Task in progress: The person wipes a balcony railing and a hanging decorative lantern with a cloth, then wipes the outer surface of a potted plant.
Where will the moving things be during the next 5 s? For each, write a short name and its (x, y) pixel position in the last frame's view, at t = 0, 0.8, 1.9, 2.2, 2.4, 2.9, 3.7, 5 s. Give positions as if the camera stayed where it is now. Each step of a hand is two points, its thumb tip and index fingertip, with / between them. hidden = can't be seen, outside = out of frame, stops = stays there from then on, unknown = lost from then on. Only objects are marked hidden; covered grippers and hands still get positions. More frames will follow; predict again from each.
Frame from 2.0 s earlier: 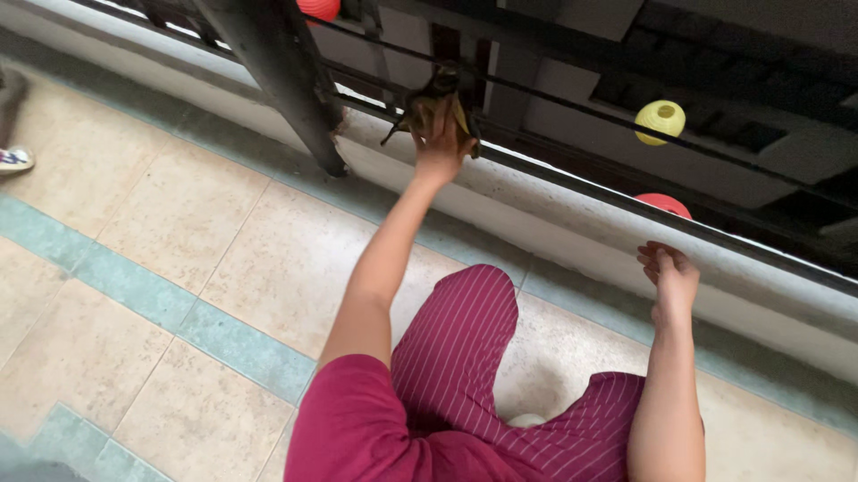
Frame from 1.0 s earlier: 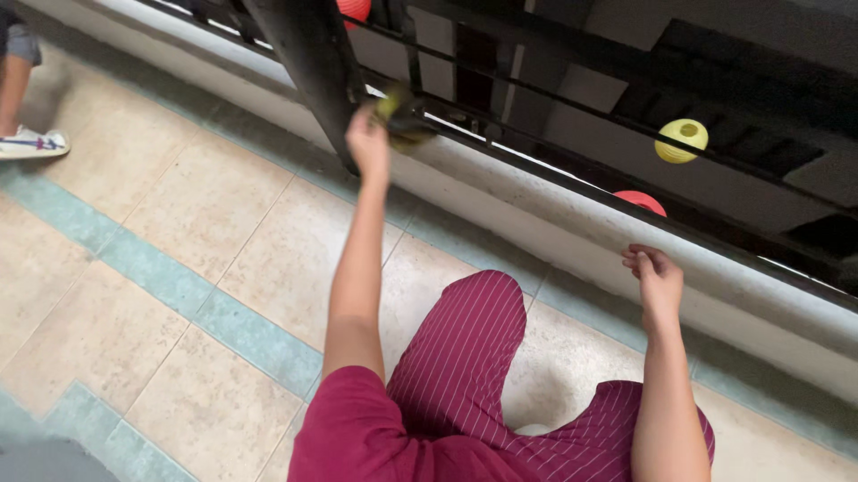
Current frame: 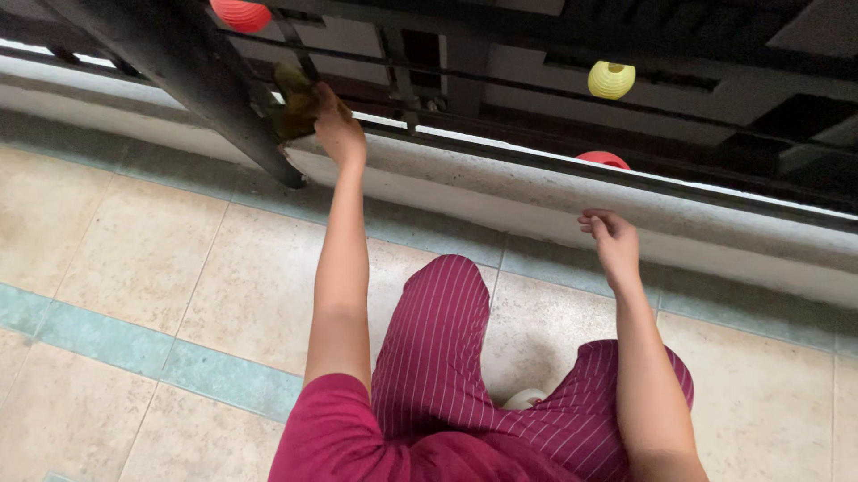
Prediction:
yellow and grey cleaning cloth: (296, 104) (410, 84) (490, 114) (664, 169) (754, 184) (776, 190) (764, 184) (493, 161)
left hand: (336, 100)/(323, 77) (428, 120)/(432, 97) (505, 134)/(518, 117) (709, 172)/(708, 172) (816, 187)/(816, 177) (723, 218)/(756, 209) (753, 203)/(769, 194) (520, 173)/(523, 163)
right hand: (596, 219)/(586, 212) (620, 224)/(611, 216) (634, 226)/(626, 215) (702, 249)/(706, 234) (738, 279)/(757, 273) (750, 282)/(764, 273) (751, 276)/(758, 264) (691, 243)/(689, 231)

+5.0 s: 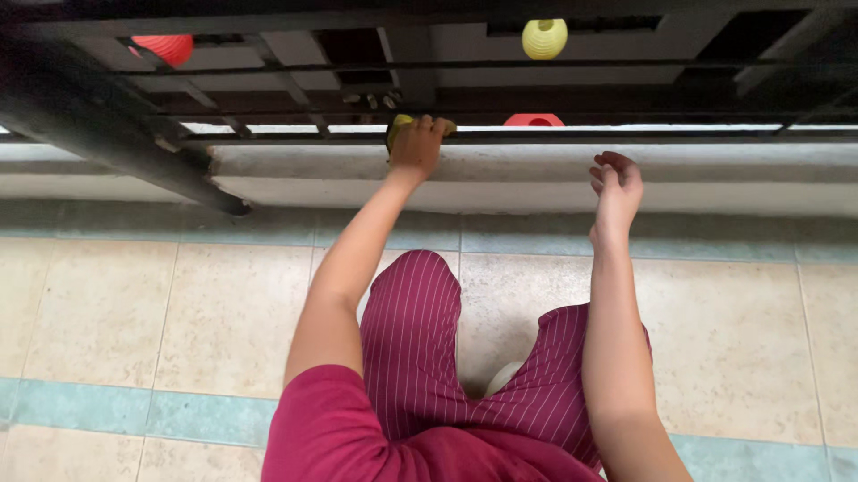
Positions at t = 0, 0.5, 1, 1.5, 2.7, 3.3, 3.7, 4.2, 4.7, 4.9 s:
yellow and grey cleaning cloth: (406, 131) (343, 143) (351, 168) (262, 130) (290, 151) (439, 192) (564, 162) (717, 49) (679, 57) (695, 30)
left hand: (436, 136)/(437, 125) (373, 134)/(373, 122) (330, 175)/(331, 164) (285, 140)/(285, 130) (322, 173)/(315, 152) (416, 172)/(432, 172) (549, 171)/(567, 162) (752, 15)/(664, 11) (649, 109)/(643, 50) (701, 88)/(719, 4)
right hand: (607, 164)/(604, 153) (595, 160)/(592, 148) (602, 159)/(596, 148) (584, 163)/(578, 155) (576, 196)/(571, 185) (604, 268)/(599, 253) (614, 290)/(616, 280) (733, 257)/(723, 246) (752, 253)/(739, 243) (782, 253)/(770, 241)

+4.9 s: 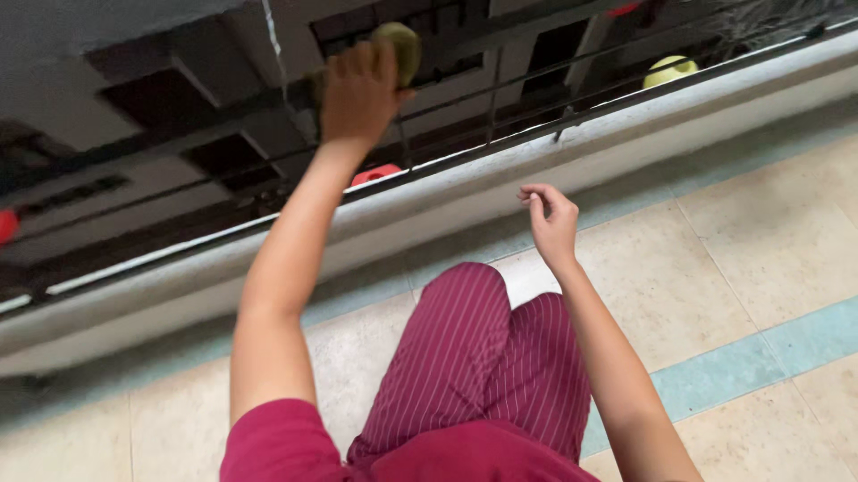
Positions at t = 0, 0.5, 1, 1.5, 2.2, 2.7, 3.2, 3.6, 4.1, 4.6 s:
yellow and grey cleaning cloth: (382, 60) outside (448, 11) (292, 145) (339, 170) (339, 202) (378, 191) (337, 220) (406, 220) (277, 232)
left hand: (412, 96)/(384, 41) outside (460, 47)/(474, 3) (295, 171)/(286, 147) (332, 208)/(319, 171) (341, 236)/(312, 216) (395, 207)/(386, 189) (346, 220)/(327, 206) (420, 241)/(412, 213) (295, 250)/(259, 236)
right hand: (535, 194)/(525, 189) (533, 161)/(526, 154) (509, 146)/(501, 139) (477, 98)/(473, 76) (438, 137)/(446, 137) (419, 150)/(438, 156) (402, 148)/(422, 154) (410, 145)/(425, 154) (416, 143)/(424, 149) (421, 146)/(430, 153)

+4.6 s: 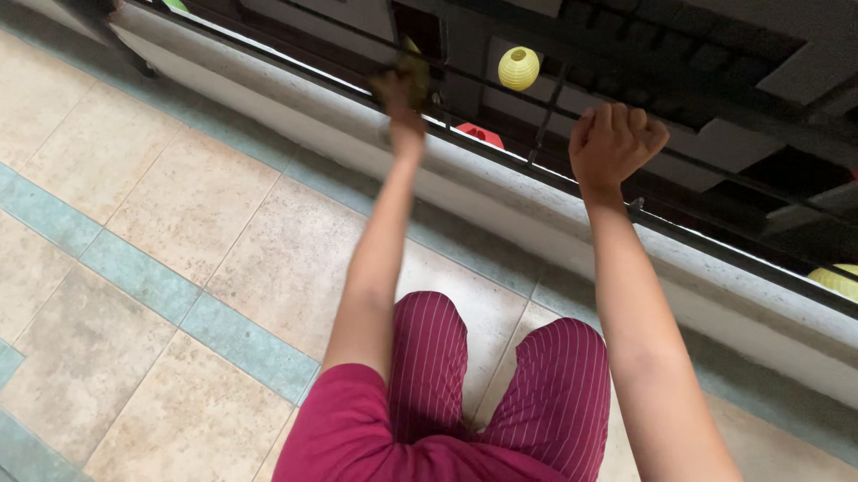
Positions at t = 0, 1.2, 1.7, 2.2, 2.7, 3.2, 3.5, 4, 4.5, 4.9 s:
yellow and grey cleaning cloth: (408, 80) (490, 185) (508, 172) (463, 163) (469, 170) (506, 184) (507, 179) (538, 187) (503, 185) (626, 252)
left hand: (406, 109)/(392, 69) (468, 199)/(489, 179) (505, 175)/(513, 158) (454, 158)/(462, 148) (475, 153)/(472, 154) (510, 154)/(518, 146) (501, 170)/(504, 164) (556, 228)/(579, 222) (534, 190)/(531, 192) (594, 227)/(596, 219)
right hand: (597, 112)/(597, 127) (584, 116)/(586, 128) (584, 122)/(585, 131) (580, 120)/(586, 133) (577, 125)/(583, 136) (576, 125)/(583, 137) (570, 126)/(581, 134) (576, 129)/(582, 133) (560, 127)/(571, 132) (561, 131)/(570, 135)

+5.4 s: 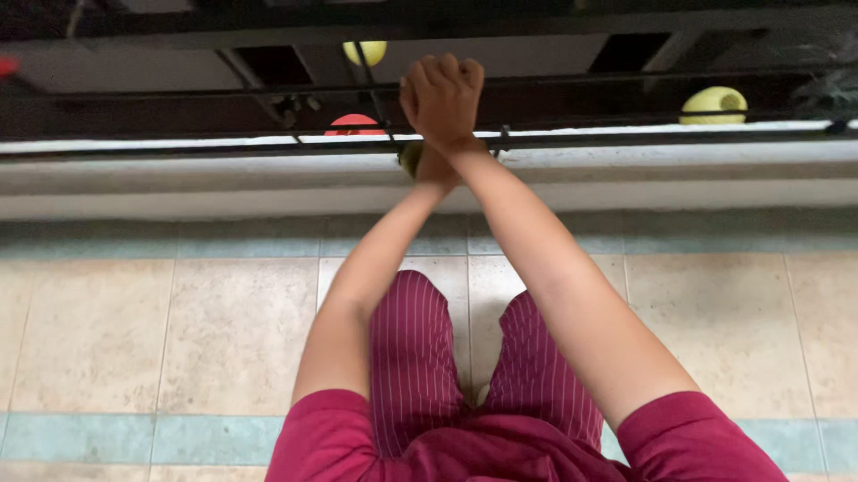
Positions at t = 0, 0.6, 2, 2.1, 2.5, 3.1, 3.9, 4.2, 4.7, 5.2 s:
yellow and grey cleaning cloth: (416, 161) (521, 132) (497, 138) (428, 148) (362, 89) (780, 70) (483, 121) (495, 36) outside outside
left hand: (465, 143)/(463, 134) (496, 151)/(498, 137) (497, 133)/(505, 126) (418, 134)/(417, 110) (367, 107)/(352, 108) (823, 98)/(833, 62) (465, 130)/(468, 102) (501, 43)/(468, 5) outside outside
right hand: (407, 77)/(418, 77) (422, 74)/(434, 67) (772, 44)/(785, 58) (775, 41)/(786, 60) (780, 44)/(781, 59) outside (721, 59)/(741, 63) (715, 58)/(735, 66) (717, 63)/(737, 61) (732, 62)/(763, 36)

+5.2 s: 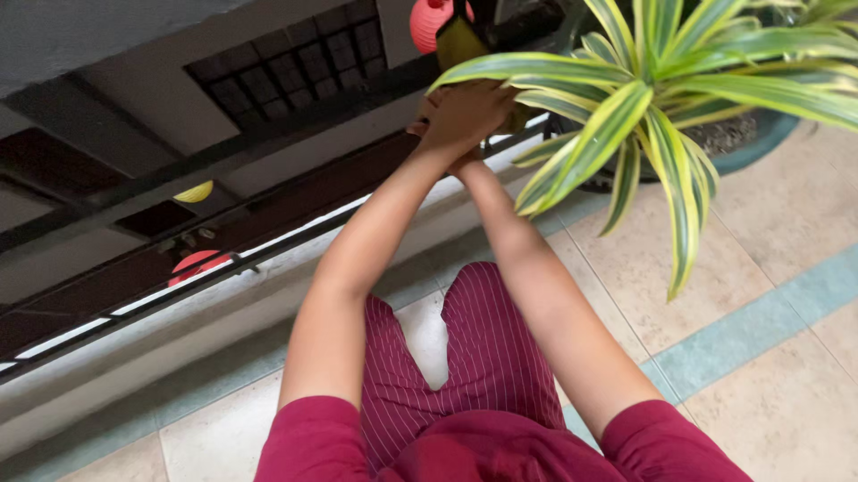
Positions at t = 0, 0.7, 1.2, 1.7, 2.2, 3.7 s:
yellow and grey cleaning cloth: (464, 56) (513, 130) (501, 144) (494, 141) (487, 138) hidden
left hand: (501, 107)/(508, 87) (525, 147)/(544, 126) (517, 160)/(529, 143) (512, 191)/(517, 179) (511, 196)/(511, 188) (528, 120)/(527, 92)
right hand: (415, 129)/(424, 105) (512, 248)/(529, 228) (495, 264)/(511, 246) (488, 272)/(497, 255) (483, 259)/(494, 244) (512, 241)/(525, 224)

